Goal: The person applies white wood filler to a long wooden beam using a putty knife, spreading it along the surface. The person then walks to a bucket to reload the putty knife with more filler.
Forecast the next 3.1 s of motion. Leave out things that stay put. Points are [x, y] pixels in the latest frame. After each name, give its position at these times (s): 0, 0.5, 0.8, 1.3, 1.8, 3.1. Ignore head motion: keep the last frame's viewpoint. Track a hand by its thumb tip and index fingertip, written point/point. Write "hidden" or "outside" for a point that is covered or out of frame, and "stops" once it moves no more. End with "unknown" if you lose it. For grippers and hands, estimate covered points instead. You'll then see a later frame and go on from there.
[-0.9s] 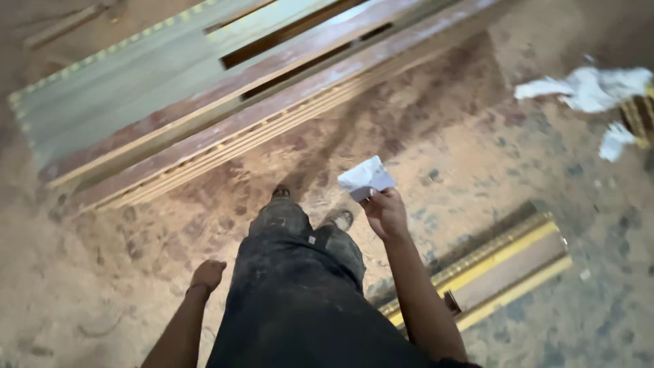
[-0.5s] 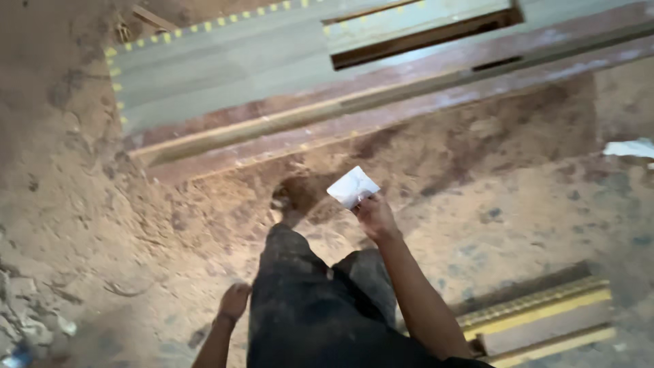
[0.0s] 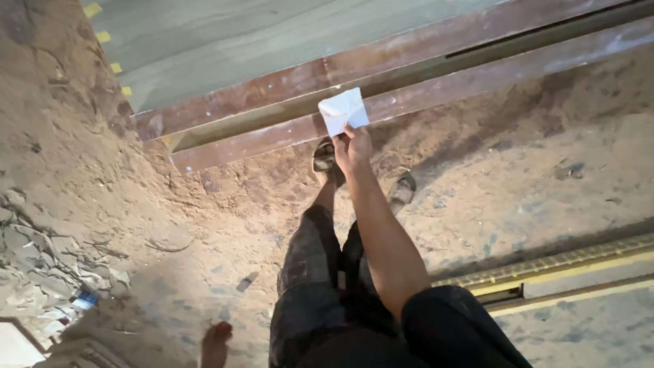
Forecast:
flat metal putty knife with white filler: [343, 111] [345, 104] [444, 22] outside outside outside
left hand: [231, 312]/[235, 307] [234, 304]/[239, 302] [240, 283]/[244, 280] [267, 222]/[267, 222] [371, 197]/[361, 196] outside
right hand: [346, 123]/[351, 112] [347, 115]/[351, 103] [429, 68]/[442, 35] outside outside outside

